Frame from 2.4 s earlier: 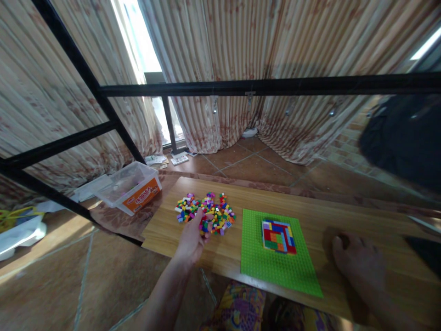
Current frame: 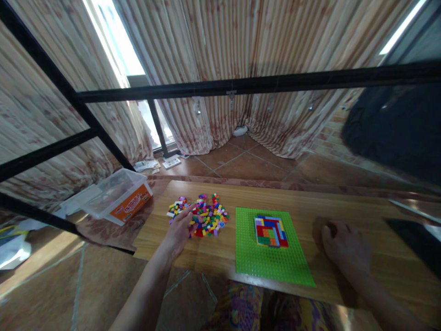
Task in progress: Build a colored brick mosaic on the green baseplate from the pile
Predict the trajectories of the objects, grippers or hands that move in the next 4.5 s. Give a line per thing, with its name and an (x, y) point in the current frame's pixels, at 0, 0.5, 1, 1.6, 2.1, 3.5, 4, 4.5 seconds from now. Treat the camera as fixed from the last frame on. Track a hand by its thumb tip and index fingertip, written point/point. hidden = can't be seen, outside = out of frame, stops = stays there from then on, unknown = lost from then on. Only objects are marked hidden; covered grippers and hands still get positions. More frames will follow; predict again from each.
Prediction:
left hand: (197, 214)/(197, 204) (197, 207)/(200, 205) (199, 224)/(197, 210) (209, 247)/(209, 228) (212, 245)/(211, 231) (196, 215)/(200, 215) (205, 223)/(201, 222) (212, 228)/(210, 226)

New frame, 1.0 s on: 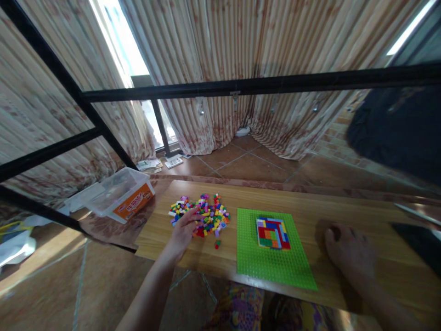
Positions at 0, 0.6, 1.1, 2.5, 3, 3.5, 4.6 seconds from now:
left hand: (201, 224)/(199, 209) (210, 247)/(210, 228) (213, 245)/(212, 231) (197, 215)/(202, 215) (206, 223)/(202, 222) (214, 228)/(212, 226) (203, 216)/(203, 218)

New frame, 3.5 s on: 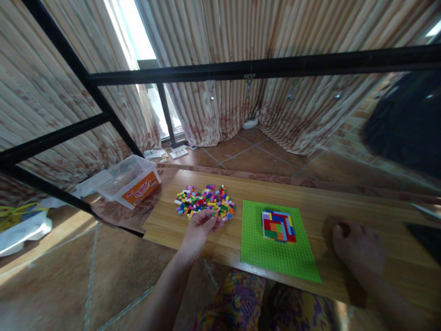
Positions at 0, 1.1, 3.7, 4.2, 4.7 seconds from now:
left hand: (220, 217)/(217, 215) (208, 205)/(208, 207) (211, 212)/(210, 216) (216, 216)/(216, 215) (213, 212)/(211, 212)

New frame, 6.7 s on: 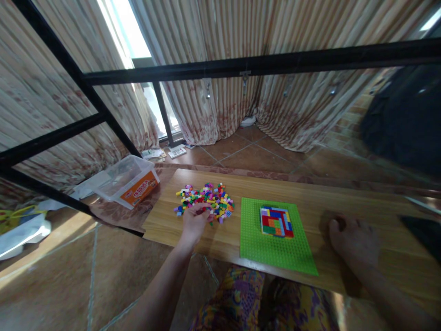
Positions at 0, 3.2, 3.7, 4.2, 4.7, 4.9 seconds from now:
white brick: (209, 211) (209, 231) (209, 232) (233, 221) (255, 212) (264, 208)
left hand: (213, 210)/(211, 206) (207, 230)/(213, 227) (212, 226)/(214, 225) (256, 204)/(260, 211) (259, 204)/(266, 204) (262, 205)/(268, 206)
right hand: (335, 221)/(338, 220) (335, 224)/(339, 218) (333, 220)/(338, 218) (334, 219)/(338, 215) (297, 203)/(292, 205) (291, 205)/(286, 207)

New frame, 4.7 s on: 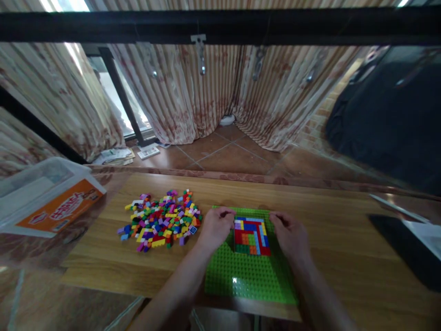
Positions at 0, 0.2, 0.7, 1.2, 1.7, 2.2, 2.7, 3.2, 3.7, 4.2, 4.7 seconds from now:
white brick: (226, 227) (236, 221) (232, 216) (225, 206) (238, 211) (242, 210) (238, 213) stops
left hand: (231, 217)/(239, 215) (234, 219)/(241, 218) (233, 215)/(238, 216) (226, 196)/(230, 200) (239, 211)/(242, 202) (236, 208)/(237, 201) (231, 210)/(234, 203) (234, 210)/(238, 207) (234, 210)/(240, 211) (233, 211)/(241, 213) (235, 207)/(238, 219)
right hand: (272, 213)/(268, 214) (266, 216)/(261, 218) (261, 208)/(254, 207) (263, 207)/(257, 205) (241, 213)/(236, 206) (247, 211)/(245, 211) (244, 213)/(241, 214) (243, 212)/(240, 212) (242, 209)/(238, 211) (241, 209)/(237, 213) (247, 205)/(240, 209)

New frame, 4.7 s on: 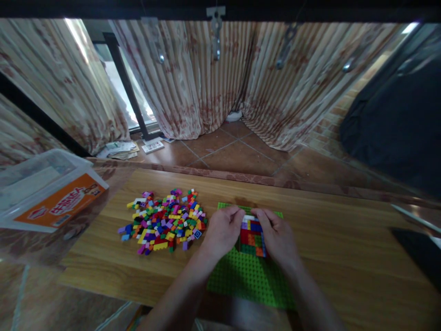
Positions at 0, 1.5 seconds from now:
left hand: (244, 212)/(246, 225) (173, 203)/(180, 206)
right hand: (258, 210)/(249, 213) (236, 225)/(234, 220)

